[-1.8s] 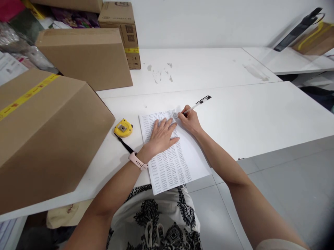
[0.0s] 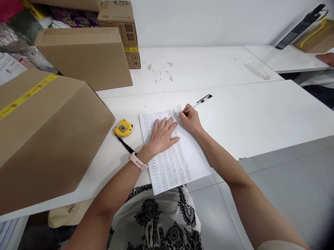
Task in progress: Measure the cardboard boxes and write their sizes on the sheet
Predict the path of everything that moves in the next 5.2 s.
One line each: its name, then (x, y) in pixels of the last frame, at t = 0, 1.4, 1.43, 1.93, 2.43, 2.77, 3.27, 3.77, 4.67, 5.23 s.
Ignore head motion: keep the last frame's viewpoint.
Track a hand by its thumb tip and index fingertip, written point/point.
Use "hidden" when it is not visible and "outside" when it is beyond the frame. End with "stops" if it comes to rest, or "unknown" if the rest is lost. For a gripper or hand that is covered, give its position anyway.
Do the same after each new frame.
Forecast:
black and white pen: (195, 106) (192, 117) (191, 119) (183, 127) stops
yellow tape measure: (123, 128) (123, 128) (123, 128) (123, 128) (123, 128) (123, 128) (127, 195) outside (97, 249) (110, 242)
long cardboard box with yellow tape: (51, 139) (51, 139) (51, 139) (51, 139) (51, 139) (27, 140) (15, 159) (12, 167) stops
right hand: (180, 114)/(184, 115) (184, 110)/(181, 109) (184, 111)/(180, 110) (189, 109)/(185, 101) (186, 106)/(184, 103) (121, 139)/(123, 122) (122, 230)/(109, 194) outside outside/(103, 238) outside

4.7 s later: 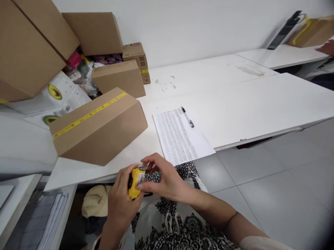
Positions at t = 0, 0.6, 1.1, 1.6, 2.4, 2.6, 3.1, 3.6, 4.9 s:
yellow tape measure: (136, 183) (143, 181) (141, 186) (138, 182) (31, 145) (18, 147) (65, 107) (107, 103) (110, 100)
long cardboard box with yellow tape: (99, 127) (99, 127) (99, 127) (99, 127) (99, 127) (98, 131) (142, 107) (159, 111) (160, 110)
left hand: (139, 178)/(138, 166) (153, 184)/(146, 165) (151, 187)/(147, 176) (136, 177)/(138, 168) (43, 143)/(39, 136) (35, 142)/(37, 138) (70, 107)/(75, 104) (114, 104)/(114, 101) (112, 100)/(114, 96)
right hand: (138, 189)/(142, 166) (147, 173)/(144, 173) (147, 181)/(141, 181) (139, 177)/(148, 172) unknown

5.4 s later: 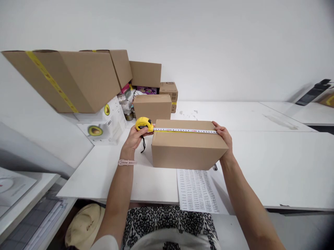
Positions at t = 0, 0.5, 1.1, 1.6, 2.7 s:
yellow tape measure: (144, 125) (144, 125) (144, 125) (144, 125) (142, 169)
long cardboard box with yellow tape: (188, 144) (188, 144) (188, 143) (187, 143) (192, 158)
left hand: (149, 128)/(149, 124) (148, 128)/(149, 124) (148, 128)/(149, 125) (150, 129)/(149, 125) (151, 174)/(146, 163)
right hand: (217, 130)/(216, 131) (217, 130)/(216, 131) (217, 131)/(216, 131) (216, 129)/(218, 135) (227, 168)/(222, 169)

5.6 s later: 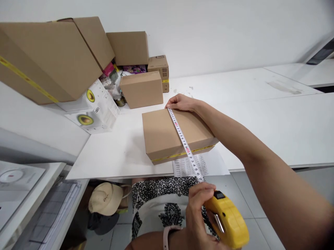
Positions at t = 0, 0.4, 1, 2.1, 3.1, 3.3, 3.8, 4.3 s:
yellow tape measure: (226, 218) (221, 215) (180, 208) (201, 246) (151, 216) (173, 209) (183, 189) (184, 185)
right hand: (164, 109)/(167, 110) (164, 109)/(168, 111) (175, 65)/(179, 69) (264, 96)/(258, 83) (216, 122)/(214, 109) (206, 104)/(195, 100) (180, 91)/(174, 90) (174, 102)/(171, 105)

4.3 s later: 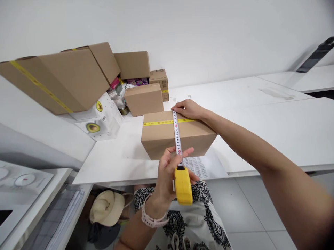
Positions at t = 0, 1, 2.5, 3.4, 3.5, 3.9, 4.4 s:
black and white pen: hidden hidden (201, 133) (201, 128) (201, 125) (212, 121) (208, 124)
yellow tape measure: (183, 185) (198, 196) hidden (181, 146) (181, 146) (182, 147) (182, 148)
long cardboard box with yellow tape: (177, 134) (177, 134) (134, 140) (121, 142) stops
left hand: (185, 153)/(180, 152) (193, 157)/(187, 146) unknown
right hand: (173, 110)/(171, 113) (171, 112)/(170, 114) (166, 124)/(161, 124) (204, 130)/(198, 128) (203, 129)/(200, 127) (211, 114)/(201, 117) (194, 122)/(196, 124)

